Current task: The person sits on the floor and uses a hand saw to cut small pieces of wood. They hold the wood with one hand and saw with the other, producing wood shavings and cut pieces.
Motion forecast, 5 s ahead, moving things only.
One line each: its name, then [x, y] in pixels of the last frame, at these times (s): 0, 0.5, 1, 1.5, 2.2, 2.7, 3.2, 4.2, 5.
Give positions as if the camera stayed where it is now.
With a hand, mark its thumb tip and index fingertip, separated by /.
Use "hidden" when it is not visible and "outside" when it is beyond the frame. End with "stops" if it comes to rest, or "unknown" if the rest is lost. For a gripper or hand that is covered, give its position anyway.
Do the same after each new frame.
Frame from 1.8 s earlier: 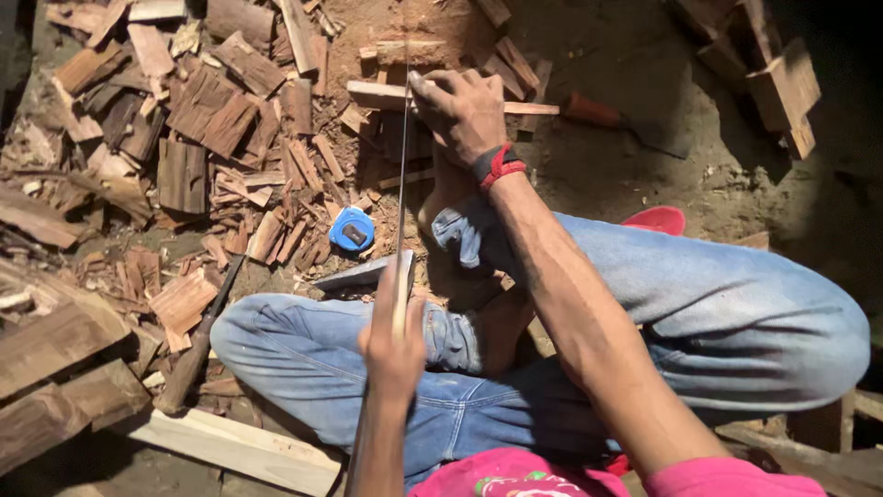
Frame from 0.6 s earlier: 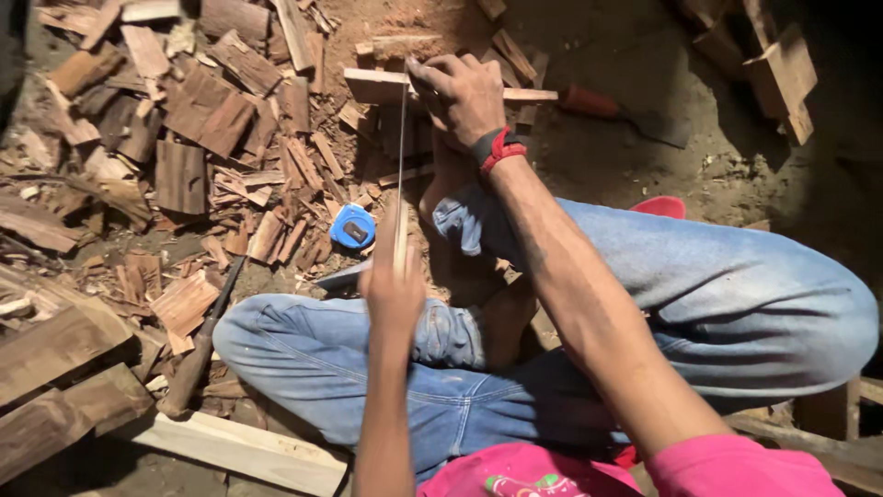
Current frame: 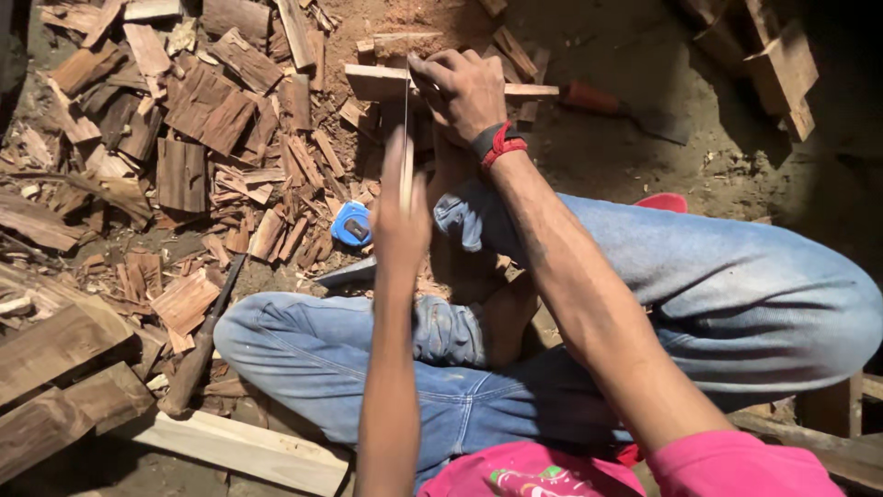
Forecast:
hand saw with pale handle: [407, 104] [399, 152] [402, 184] [398, 215] [333, 347] [340, 268] [314, 237] [350, 216] [426, 160]
flat wooden board with tenon ends: [447, 87] [442, 84] [447, 84] [443, 74] [448, 67] [456, 77] [450, 102] [430, 149] [423, 139]
small pale wood offcut strip: hidden hidden hidden hidden [418, 51] outside [392, 5] stops
left hand: [423, 165]/[397, 115] [418, 257]/[393, 217] [418, 307]/[394, 272] [416, 346]/[386, 312] [369, 440]/[332, 423] [371, 395]/[329, 379] [361, 380]/[317, 363] [376, 360]/[340, 336] [426, 286]/[400, 255]
right hand: [425, 88]/[409, 55] [429, 87]/[409, 52] [418, 82]/[412, 45] [418, 85]/[413, 48] [420, 57]/[424, 33] [409, 17]/[423, 26] [424, 123]/[422, 74] [439, 110]/[464, 104] [462, 51]/[458, 45]

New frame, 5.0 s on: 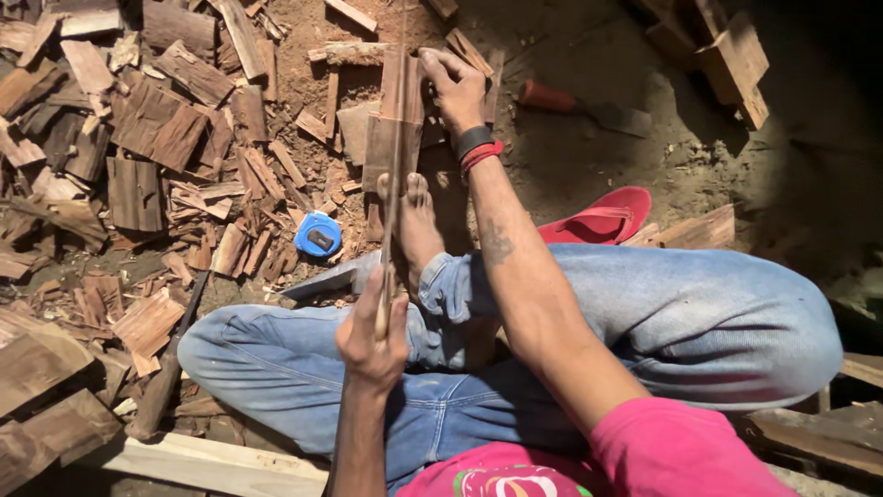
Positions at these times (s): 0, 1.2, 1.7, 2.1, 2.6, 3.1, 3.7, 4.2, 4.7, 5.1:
hand saw with pale handle: [395, 173] [417, 92] [412, 89] [408, 98] [410, 95] [410, 92] [407, 164] [409, 165] [414, 185] [413, 82]
left hand: [400, 297]/[372, 268] [421, 197]/[405, 163] [418, 189]/[400, 152] [418, 193]/[402, 157] [423, 185]/[404, 150] [426, 169]/[406, 127] [404, 270]/[387, 237] [407, 281]/[390, 246] [415, 304]/[397, 265] [421, 188]/[401, 150]
right hand: [429, 57]/[425, 51] [430, 67]/[429, 66] [427, 67]/[426, 67] [424, 69]/[425, 71] [418, 67]/[421, 69] [418, 68]/[421, 82] stops

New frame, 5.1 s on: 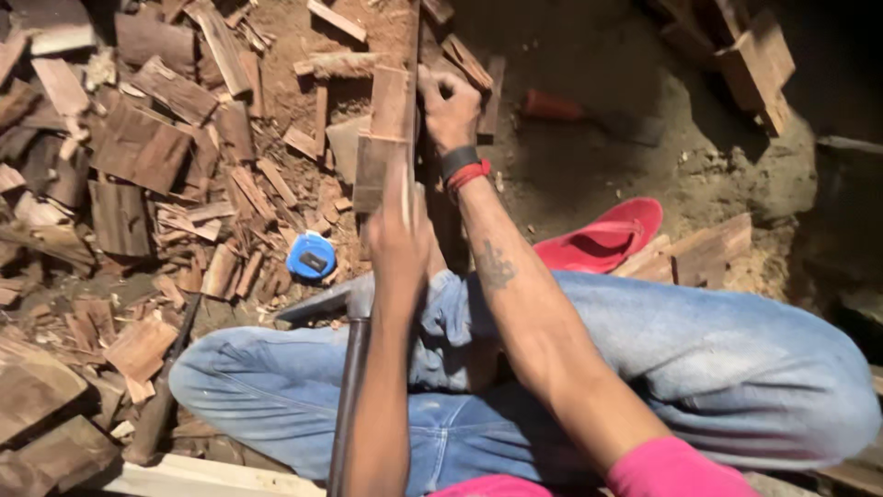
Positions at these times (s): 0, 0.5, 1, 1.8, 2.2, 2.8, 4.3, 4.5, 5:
hand saw with pale handle: [411, 104] [413, 95] [414, 108] [406, 219] [418, 185] [417, 258] [422, 201] [414, 215] [414, 241]
left hand: [424, 212]/[402, 174] [428, 220]/[407, 175] [429, 226]/[399, 182] [418, 355]/[391, 328] [424, 305]/[405, 264] [422, 386]/[403, 351] [429, 325]/[410, 284] [420, 352]/[404, 320] [418, 371]/[400, 340]
right hand: [426, 80]/[428, 90] [427, 82]/[428, 91] [426, 78]/[428, 89] [430, 9]/[428, 62] [441, 18]/[433, 63] [445, 25]/[436, 69] [450, 22]/[438, 62] [446, 28]/[436, 70] [444, 32]/[435, 71]

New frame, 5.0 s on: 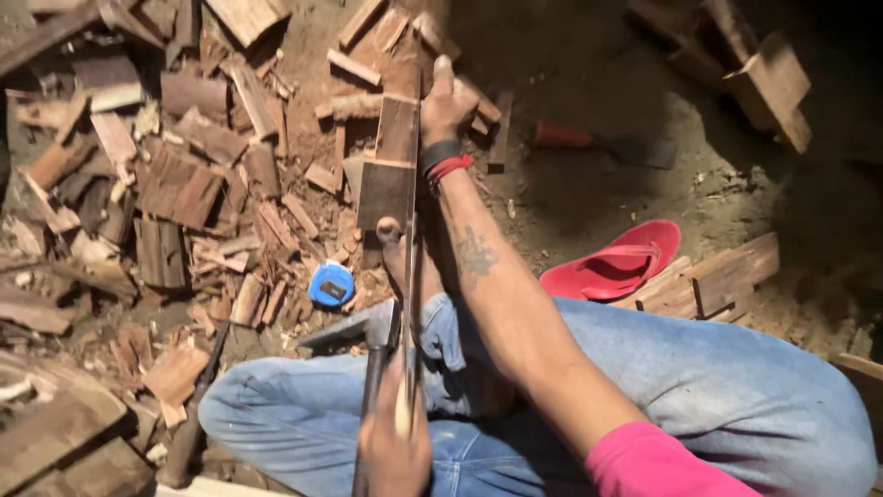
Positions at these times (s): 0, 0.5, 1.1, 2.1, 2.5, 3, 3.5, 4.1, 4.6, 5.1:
hand saw with pale handle: [413, 255] [414, 261] [418, 167] [420, 209] [416, 267] [419, 266] [413, 286] [414, 252] [414, 261] [415, 274]
left hand: [418, 386]/[399, 354] [413, 394]/[398, 366] [424, 303]/[403, 258] [417, 346]/[404, 307] [415, 411]/[399, 377] [415, 415]/[402, 378] [394, 423]/[394, 389] [400, 412]/[390, 376] [415, 398]/[403, 358] [408, 424]/[403, 377]

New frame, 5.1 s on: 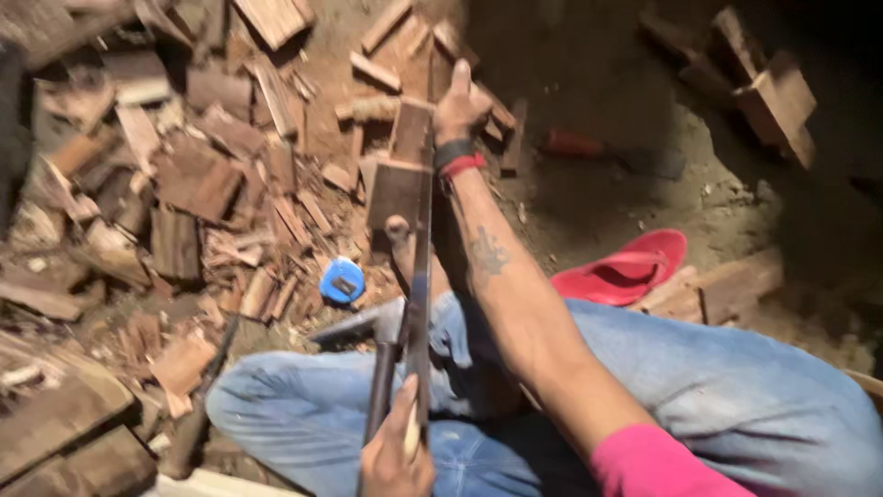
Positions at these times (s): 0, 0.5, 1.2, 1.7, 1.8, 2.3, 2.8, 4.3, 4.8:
hand saw with pale handle: [421, 276] [425, 160] [409, 213] [412, 105] [415, 165] [413, 212] [406, 211] [418, 221] [413, 245]
left hand: [407, 424]/[406, 376] [429, 285]/[411, 243] [422, 349]/[400, 308] [430, 216]/[406, 167] [429, 287]/[405, 246] [442, 337]/[413, 302] [424, 337]/[396, 301] [435, 349]/[409, 326] [435, 376]/[409, 346]
right hand: [463, 68]/[453, 104] [458, 65]/[451, 101] [436, 10]/[428, 53] [447, 9]/[434, 53] outside/[432, 45] [432, 23]/[428, 66] [444, 20]/[438, 69] [441, 8]/[438, 46] [443, 5]/[436, 46]

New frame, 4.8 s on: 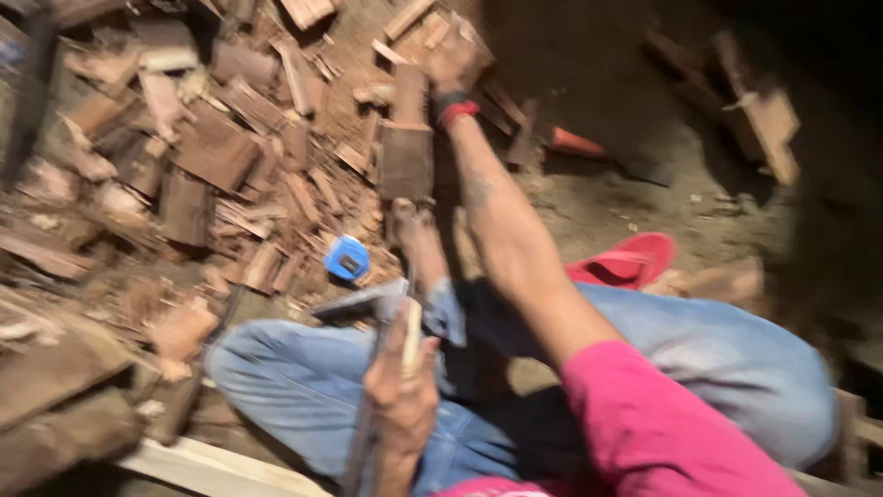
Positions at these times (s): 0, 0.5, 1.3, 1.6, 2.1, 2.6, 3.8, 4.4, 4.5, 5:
hand saw with pale handle: [418, 228] [346, 360] [363, 255] [377, 265] [383, 250] [392, 247] [414, 151] [419, 155] [402, 198] [405, 200]
flat wooden board with tenon ends: [406, 155] [406, 155] [440, 151] [438, 160] [434, 163] [433, 163] [446, 169] stops
left hand: [429, 355]/[407, 322] [378, 428]/[345, 413] [386, 400]/[348, 374] [391, 402]/[356, 375] [396, 385]/[366, 353] [402, 380]/[373, 340] [425, 247]/[403, 211] [422, 235]/[401, 199] [416, 302]/[396, 268] [417, 305]/[395, 271]
right hand: [462, 25]/[452, 62] [450, 36]/[458, 50] [406, 142]/[390, 106] [414, 147]/[408, 118] [429, 173]/[432, 117] [433, 169]/[432, 133] [445, 172]/[433, 141] [443, 163]/[435, 138] [441, 163]/[435, 142] [442, 169]/[435, 148]

